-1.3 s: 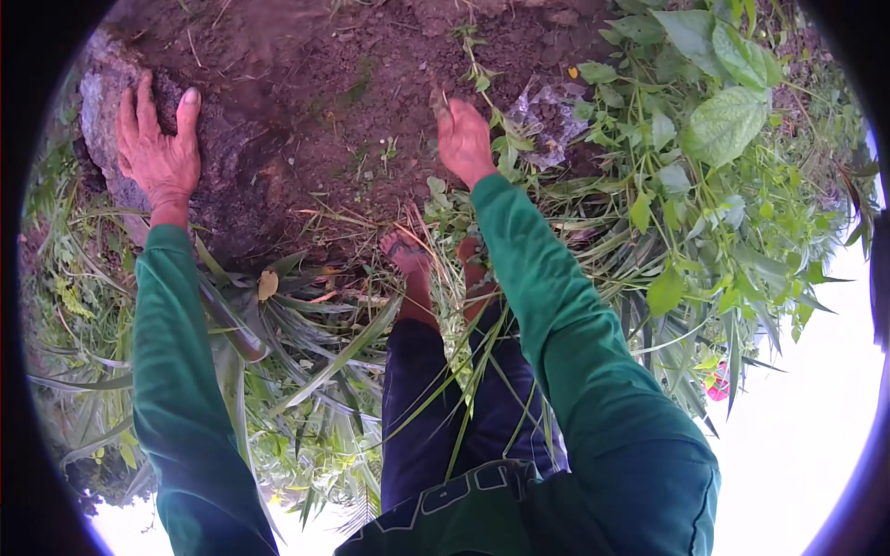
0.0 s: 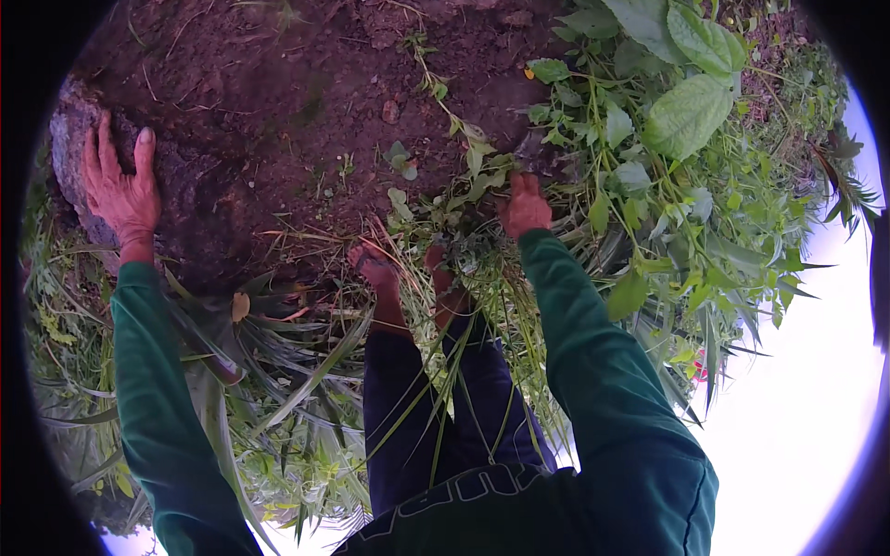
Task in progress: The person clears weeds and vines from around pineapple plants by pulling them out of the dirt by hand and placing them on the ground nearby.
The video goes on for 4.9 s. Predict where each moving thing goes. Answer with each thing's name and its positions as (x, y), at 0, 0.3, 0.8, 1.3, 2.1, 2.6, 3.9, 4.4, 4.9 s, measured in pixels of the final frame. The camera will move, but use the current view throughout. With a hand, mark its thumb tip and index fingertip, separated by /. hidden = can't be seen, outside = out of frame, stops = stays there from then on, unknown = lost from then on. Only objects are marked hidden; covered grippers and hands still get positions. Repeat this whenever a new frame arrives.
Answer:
crumpled clear plastic wrapper: (530, 153) (548, 152) stops
thin leafy weed stem: (448, 108) (448, 108) (448, 108) (422, 19) (620, 28) (625, 44) (567, 90) (565, 108) hidden
broad-leaved vine: (654, 111) (654, 111) (654, 111) (654, 111) (711, 110) (706, 152) (687, 132) (668, 166) (583, 392)
right hand: (507, 201)/(524, 180) (489, 164)/(491, 158) (396, 170)/(399, 165) (408, 31)/(419, 37) (599, 63)/(608, 55) (578, 70)/(582, 67) (583, 115)/(603, 98) (575, 158)/(579, 158) (515, 364)/(519, 354)

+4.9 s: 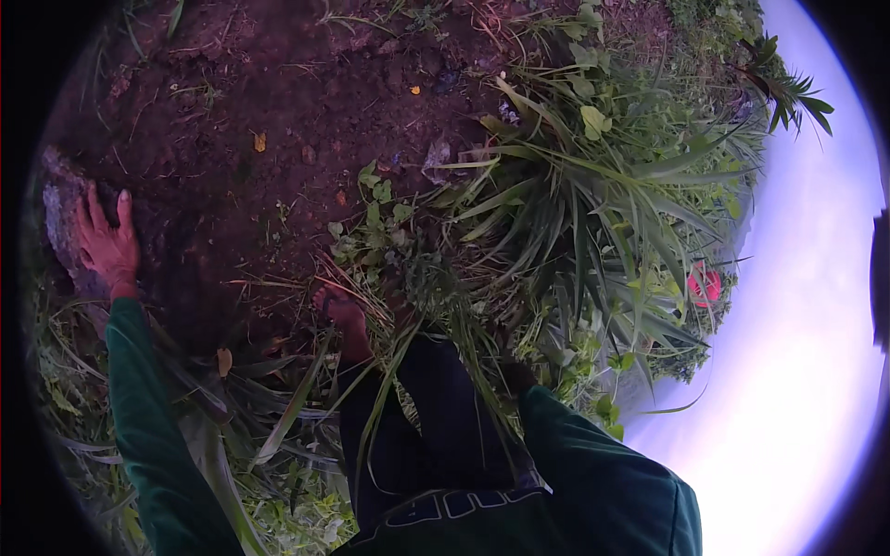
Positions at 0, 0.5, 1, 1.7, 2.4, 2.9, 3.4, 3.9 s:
bunch of long grass blades: (521, 111) (521, 111) (541, 124) (465, 52) (497, 67) (539, 94) (553, 77) hidden
bunch of dry stems: (487, 24) (487, 24) (487, 24) (487, 24) hidden hidden (511, 56) (488, 109)
left hand: (120, 196)/(89, 183) (123, 197)/(92, 184) (126, 199)/(99, 182) (124, 210)/(91, 195) (121, 212)/(90, 195) (117, 219)/(86, 201) stops
right hand: (493, 364)/(495, 354) (435, 161)/(444, 150) (483, 144)/(492, 146) (394, 24)/(399, 14) (480, 18)/(493, 18) (530, 44)/(539, 44) (510, 87)/(515, 81) (496, 139)/(504, 137)

